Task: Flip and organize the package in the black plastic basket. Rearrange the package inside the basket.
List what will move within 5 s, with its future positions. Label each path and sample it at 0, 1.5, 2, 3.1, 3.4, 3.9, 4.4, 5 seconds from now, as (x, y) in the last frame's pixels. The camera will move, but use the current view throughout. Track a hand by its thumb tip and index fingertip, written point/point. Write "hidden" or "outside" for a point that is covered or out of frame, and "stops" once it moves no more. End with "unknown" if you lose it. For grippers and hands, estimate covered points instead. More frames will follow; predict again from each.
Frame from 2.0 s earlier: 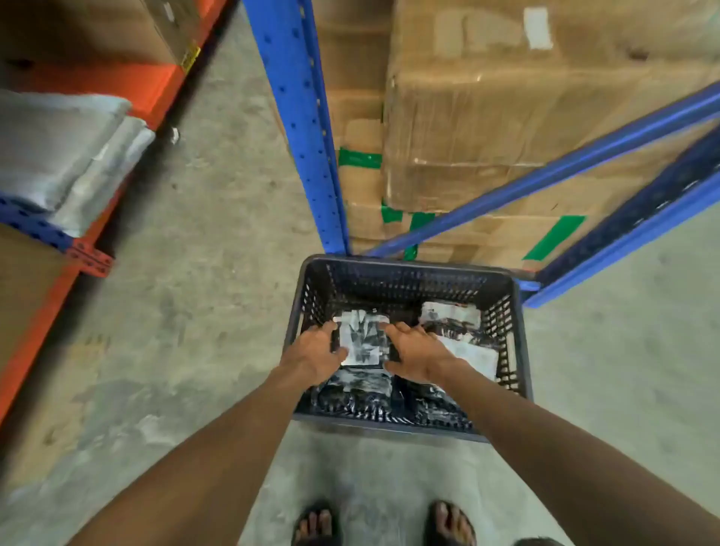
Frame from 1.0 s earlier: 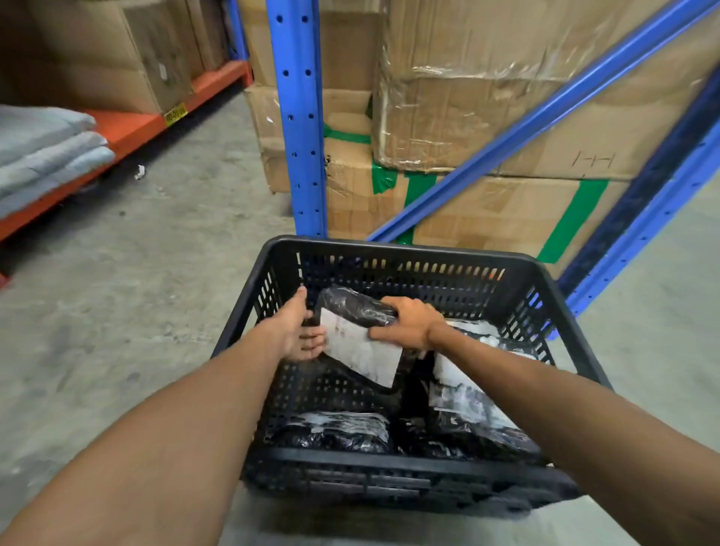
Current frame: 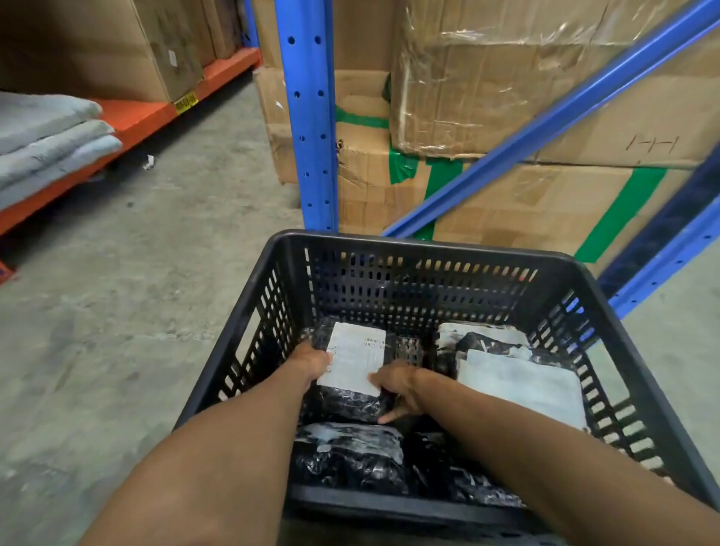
black plastic package with white label: (352, 366) (353, 433) stops
black plastic package with white label: (349, 456) (383, 347) (349, 351) (361, 438) stops
black plastic package with large white label: (521, 388) (521, 388) (521, 388) (521, 388) (517, 403) (463, 314) (344, 344) (350, 396)
left hand: (327, 357)/(318, 347) (328, 298)/(331, 321) (321, 329)/(314, 325) (401, 335)/(406, 331) (481, 392)/(455, 366) (367, 277)/(378, 322) (327, 289)/(345, 299) (341, 316)/(342, 316)
right hand: (368, 380)/(371, 382) (400, 309)/(395, 308) (373, 327)/(383, 342) (464, 312)/(457, 313) (480, 368)/(491, 342) (432, 288)/(458, 248) (373, 349)/(372, 301) (377, 331)/(383, 311)

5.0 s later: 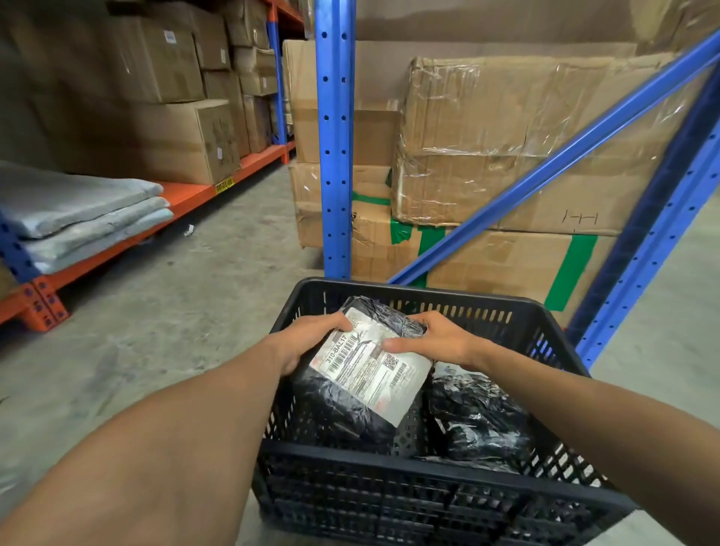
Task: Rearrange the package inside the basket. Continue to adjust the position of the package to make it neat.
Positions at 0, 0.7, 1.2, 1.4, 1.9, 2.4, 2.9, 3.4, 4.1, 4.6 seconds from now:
black plastic package with large white label: (362, 371) (352, 363) (363, 388) stops
black plastic package with white label: (472, 396) (472, 396) (472, 396) (472, 396) (476, 382) (459, 330) (364, 338) (370, 349) (352, 347) (352, 347)
black plastic package with white label: (481, 441) (481, 441) (481, 441) (481, 441) (481, 441) (481, 441) (481, 441) (481, 441) (474, 417) (482, 377)
left hand: (354, 333)/(354, 338) (318, 360)/(314, 364) (385, 330)/(381, 318) (434, 350)/(431, 347) (462, 368)/(464, 380) (409, 296)/(417, 316) (352, 321)/(333, 316) (371, 312)/(354, 293) (452, 408)/(449, 421) (428, 341)/(436, 373)
right hand: (381, 345)/(386, 336) (367, 364)/(391, 377) (433, 337)/(444, 339) (467, 406)/(475, 370) (481, 425)/(480, 374) (470, 324)/(467, 321) (389, 328)/(380, 344) (416, 332)/(431, 337) (495, 460)/(462, 392) (480, 364)/(472, 372)

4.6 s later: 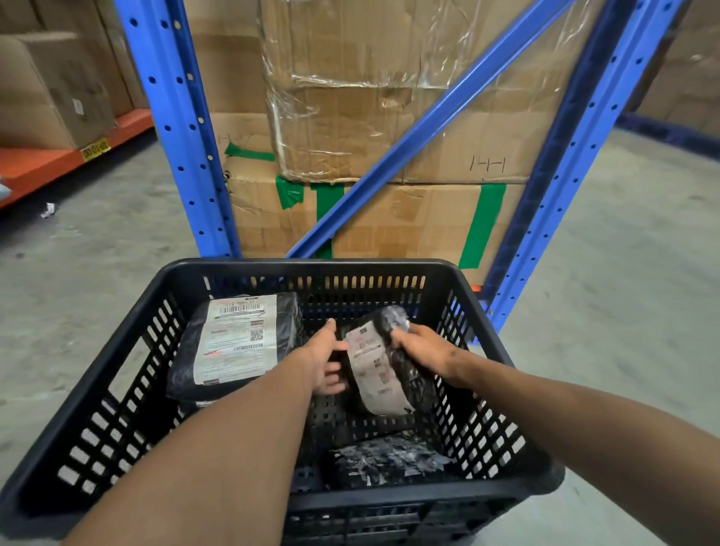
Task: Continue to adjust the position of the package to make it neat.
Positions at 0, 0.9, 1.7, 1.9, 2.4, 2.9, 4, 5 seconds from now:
black plastic package with white label: (380, 366) (374, 377) (369, 414) stops
black plastic package with loose white label: (390, 462) (390, 462) (373, 461) (398, 451) (389, 356) (388, 324) (384, 345) (368, 370)
left hand: (337, 321)/(350, 355) (355, 376)/(340, 375) (363, 452)/(341, 457) (363, 444)/(363, 455) (334, 312)/(348, 350) (346, 279)/(331, 305) (366, 323)/(352, 357) (357, 369)/(344, 376)
right hand: (392, 341)/(385, 350) (400, 371)/(393, 362) (403, 456)/(402, 460) (390, 433)/(392, 447) (397, 362)/(403, 343) (412, 298)/(402, 318) (401, 326)/(425, 310) (384, 364)/(387, 342)

